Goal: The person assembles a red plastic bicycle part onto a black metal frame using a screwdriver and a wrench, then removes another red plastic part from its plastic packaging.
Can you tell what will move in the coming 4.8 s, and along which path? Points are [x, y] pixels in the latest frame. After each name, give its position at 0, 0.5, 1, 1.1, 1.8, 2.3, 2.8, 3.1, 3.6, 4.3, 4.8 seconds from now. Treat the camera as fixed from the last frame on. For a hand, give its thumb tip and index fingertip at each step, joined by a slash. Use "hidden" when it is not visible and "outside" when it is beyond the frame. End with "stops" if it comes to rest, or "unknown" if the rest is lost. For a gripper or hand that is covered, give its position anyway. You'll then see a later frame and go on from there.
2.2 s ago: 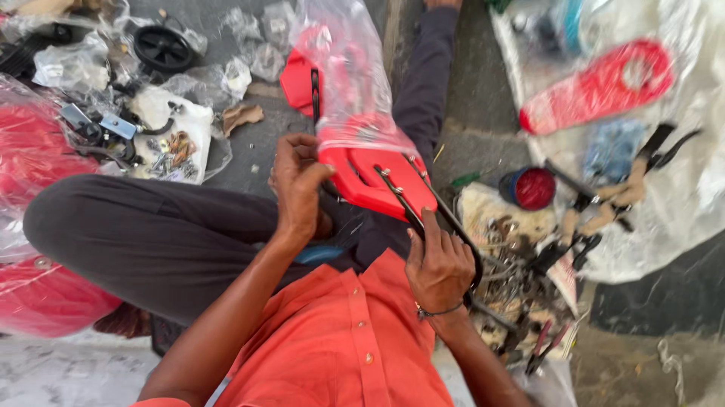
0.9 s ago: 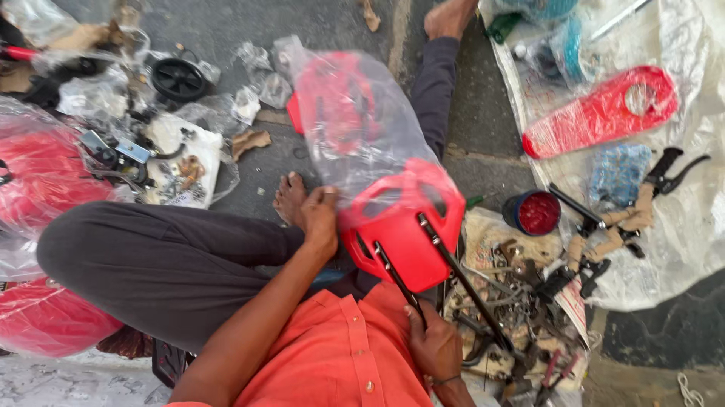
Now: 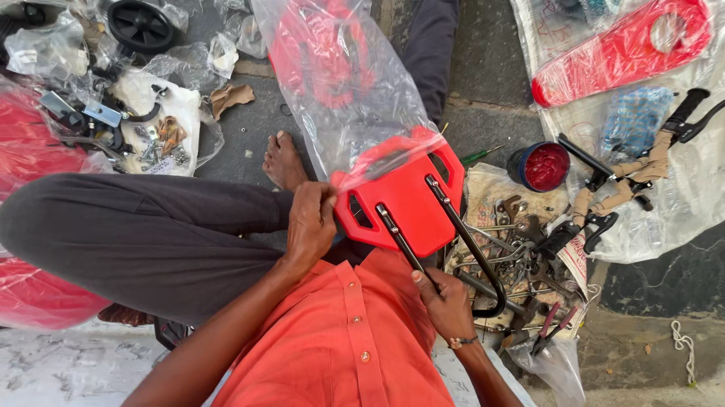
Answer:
red plastic backrest with black metal frame: [410, 209] [416, 204] [404, 209] [400, 210] [378, 214] [376, 212] [387, 194] [407, 186] [422, 146] [462, 108] [455, 109]
clear plastic bag: [346, 85] [322, 111] [315, 105] [309, 104] [279, 106] [279, 110] [333, 99] [360, 90] [362, 50] [400, 20] [412, 19]
left hand: [331, 200]/[330, 193] [352, 230]/[352, 225] [417, 145]/[411, 127] [410, 144]/[407, 129] [386, 134]/[385, 124] [389, 149]/[403, 133] [356, 163]/[348, 145] [326, 199]/[318, 178] [377, 142]/[364, 132] [423, 173]/[409, 173] [395, 121]/[388, 122]
right hand: [416, 272]/[422, 289] [422, 267]/[426, 283] [405, 276]/[413, 267] [404, 278]/[411, 265] [395, 278]/[405, 263] [387, 273]/[403, 272] [389, 259]/[399, 260] [412, 250]/[417, 261] [459, 211]/[457, 231] [447, 184]/[455, 199] [441, 196]/[452, 195]

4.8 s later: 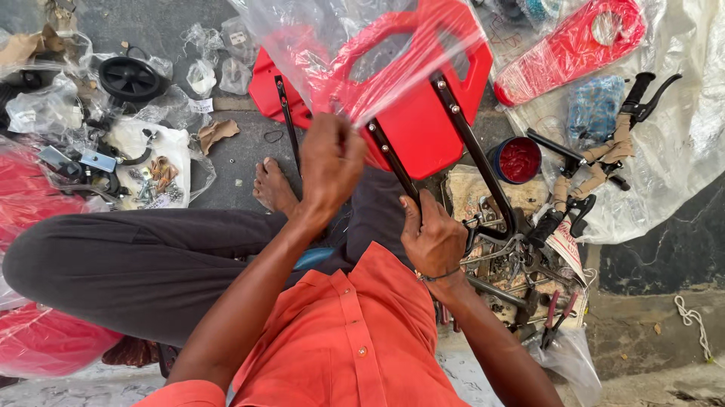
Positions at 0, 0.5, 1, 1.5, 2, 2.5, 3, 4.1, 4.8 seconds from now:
red plastic backrest with black metal frame: [406, 119] [370, 147] [355, 171] [364, 148] [376, 123] [368, 55] [345, 18] [393, 15] outside
clear plastic bag: [351, 45] [291, 99] [284, 128] [324, 104] [329, 95] [369, 16] outside outside [374, 17]
left hand: [352, 135]/[345, 138] [377, 100]/[355, 66] [376, 127]/[383, 115] [357, 199]/[348, 170] [382, 216]/[386, 199] [239, 31]/[270, 33] [256, 19]/[239, 11] [323, 139]/[297, 109] [360, 215]/[361, 201]
right hand: [406, 199]/[417, 197] [386, 220]/[402, 217] [374, 233]/[393, 228] [381, 213]/[385, 207] [403, 200]/[405, 187] [439, 238]/[463, 208] [412, 180]/[424, 192] [465, 174]/[446, 199] [425, 138]/[443, 119]

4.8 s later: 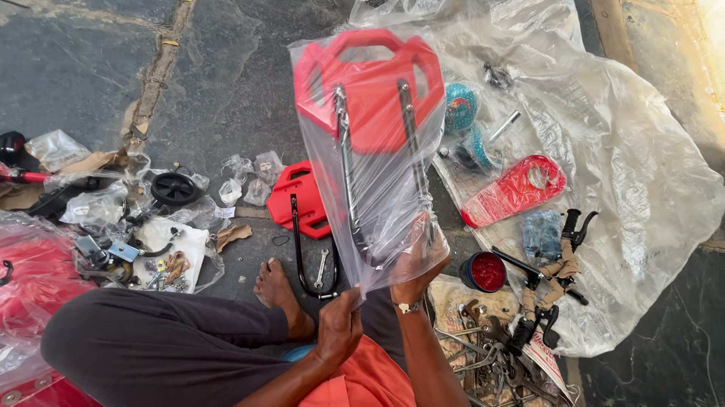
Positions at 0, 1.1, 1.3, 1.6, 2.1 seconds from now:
red plastic backrest with black metal frame: [375, 127] [305, 200] [330, 238] [363, 261] [344, 258]
clear plastic bag: [372, 158] [327, 220] [349, 258] [362, 271] [349, 267]
left hand: [355, 305]/[356, 291] [287, 211]/[298, 195] [315, 234]/[328, 235] [336, 264]/[342, 263] [323, 261]/[331, 260]
right hand: [409, 242]/[422, 227] [396, 300]/[395, 288] [388, 360]/[385, 342] [393, 333]/[394, 303] [434, 333]/[433, 310]

